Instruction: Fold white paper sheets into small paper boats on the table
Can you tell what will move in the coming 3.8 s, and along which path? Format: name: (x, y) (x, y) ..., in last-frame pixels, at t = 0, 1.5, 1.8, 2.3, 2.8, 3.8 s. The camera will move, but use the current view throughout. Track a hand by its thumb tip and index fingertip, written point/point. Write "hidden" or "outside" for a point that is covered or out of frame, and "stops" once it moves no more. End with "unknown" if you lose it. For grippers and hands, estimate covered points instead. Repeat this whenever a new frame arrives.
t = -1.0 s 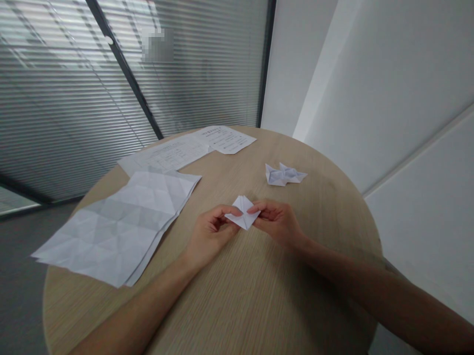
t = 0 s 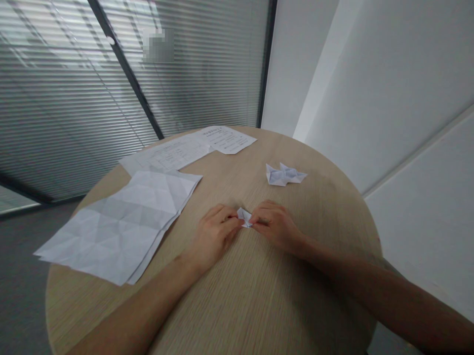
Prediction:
small folded white paper boat: (245, 218) (250, 228) (247, 226) (244, 222) (247, 224) (244, 204)
left hand: (240, 224)/(245, 226) (240, 234)/(245, 234) (239, 227)/(239, 230) (241, 226)/(240, 229) (243, 224)/(244, 227) (216, 201)/(217, 205)
right hand: (251, 222)/(251, 228) (258, 233)/(246, 228) (250, 234)/(242, 221) (250, 224)/(250, 229) (249, 222)/(250, 225) (273, 203)/(273, 204)

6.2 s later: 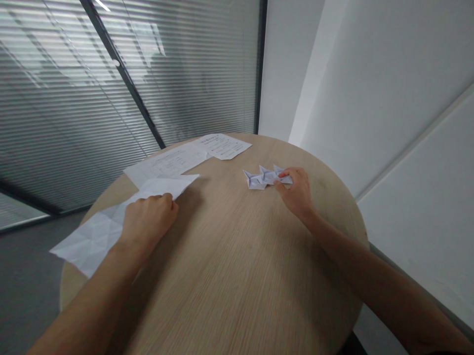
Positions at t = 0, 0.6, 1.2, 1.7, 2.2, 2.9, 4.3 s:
creased white paper sheet: (123, 217) (122, 216) (224, 221) (240, 262) (240, 261) (241, 260) (237, 231)
left hand: (170, 203)/(167, 211) (169, 200)/(160, 208) (201, 254)/(209, 258) (205, 278)/(219, 274) (223, 300)/(228, 233) (201, 295)/(218, 259) (206, 268)/(210, 252)
right hand: (277, 181)/(279, 178) (276, 182)/(278, 179) (299, 165)/(303, 161) (239, 255)/(232, 214) (263, 270)/(246, 236) (295, 272)/(272, 238) (273, 230)/(280, 242)

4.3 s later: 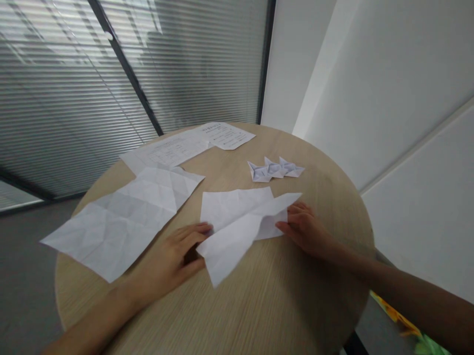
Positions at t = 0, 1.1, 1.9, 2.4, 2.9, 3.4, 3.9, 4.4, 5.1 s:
creased white paper sheet: (243, 225) (242, 219) (243, 221) (240, 224) (238, 208) (237, 205) (237, 206) (240, 201) (239, 207)
left hand: (208, 260)/(211, 244) (247, 235)/(238, 204) (218, 233)/(237, 227) (216, 241)/(230, 231) (216, 229)/(219, 229) (214, 221)/(228, 199) (225, 223)/(223, 201) (222, 217)/(208, 182) (238, 238)/(237, 234)
right hand: (277, 224)/(283, 236) (249, 242)/(239, 202) (265, 252)/(258, 226) (263, 275)/(250, 242) (264, 219)/(255, 216) (256, 208)/(247, 186) (256, 216)/(245, 203) (261, 214)/(255, 184) (262, 232)/(252, 225)

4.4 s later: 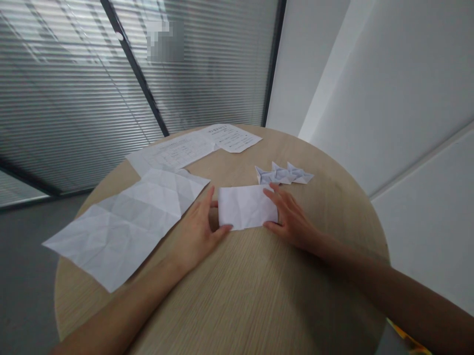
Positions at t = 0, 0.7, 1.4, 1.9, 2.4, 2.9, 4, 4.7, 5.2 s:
creased white paper sheet: (247, 206) (246, 213) (243, 208) (239, 190) (243, 226) (245, 228) (236, 213) (239, 210) (238, 209)
left hand: (227, 222)/(214, 185) (244, 246)/(243, 242) (238, 234)/(242, 229) (213, 200)/(207, 210) (236, 254)/(241, 210) (223, 263)/(239, 225) (231, 231)/(233, 205) (226, 232)/(217, 198) (223, 224)/(209, 187)
right hand: (267, 220)/(263, 190) (268, 240)/(258, 232) (268, 228)/(269, 231) (280, 234)/(319, 186) (256, 259)/(243, 218) (290, 282)/(261, 222) (238, 229)/(232, 203) (247, 233)/(243, 188) (238, 201)/(231, 198)

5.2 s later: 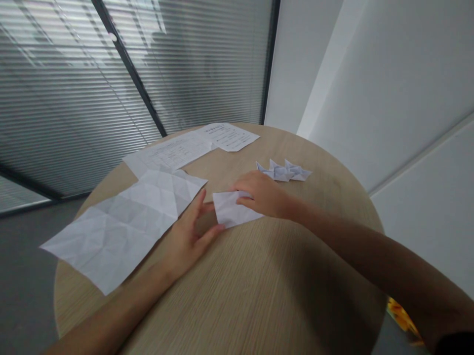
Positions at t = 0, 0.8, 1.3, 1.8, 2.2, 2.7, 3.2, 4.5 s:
left hand: (220, 224)/(205, 187) (234, 246)/(244, 239) (238, 246)/(241, 243) (237, 265)/(248, 242) (205, 248)/(234, 227) (216, 223)/(227, 201) (224, 217)/(222, 196) (237, 244)/(242, 223)
right hand: (235, 201)/(228, 197) (269, 232)/(260, 227) (256, 218)/(250, 205) (253, 229)/(253, 224) (246, 234)/(251, 221) (248, 236)/(253, 225) (248, 237)/(252, 226) (260, 231)/(254, 222)

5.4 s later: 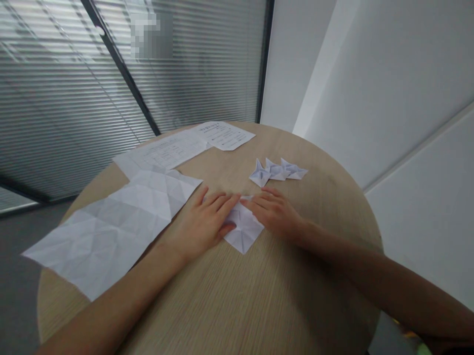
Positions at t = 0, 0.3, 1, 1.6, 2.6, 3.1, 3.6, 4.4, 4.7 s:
creased white paper sheet: (243, 221) (241, 219) (239, 219) (241, 222) (243, 219) (245, 218) (245, 218) (239, 190) (234, 194)
left hand: (232, 222)/(241, 201) (226, 227)/(232, 227) (222, 226)/(209, 230) (229, 219)/(231, 201) (228, 240)/(227, 241) (223, 224)/(230, 208) (216, 238)/(236, 232) (235, 198)/(238, 208) (237, 198)/(245, 203)
right hand: (254, 211)/(240, 205) (257, 225)/(249, 224) (264, 218)/(274, 221) (263, 224)/(250, 198) (266, 237)/(273, 235) (277, 219)/(266, 211) (282, 235)/(266, 233) (269, 183)/(261, 170) (241, 210)/(236, 195)

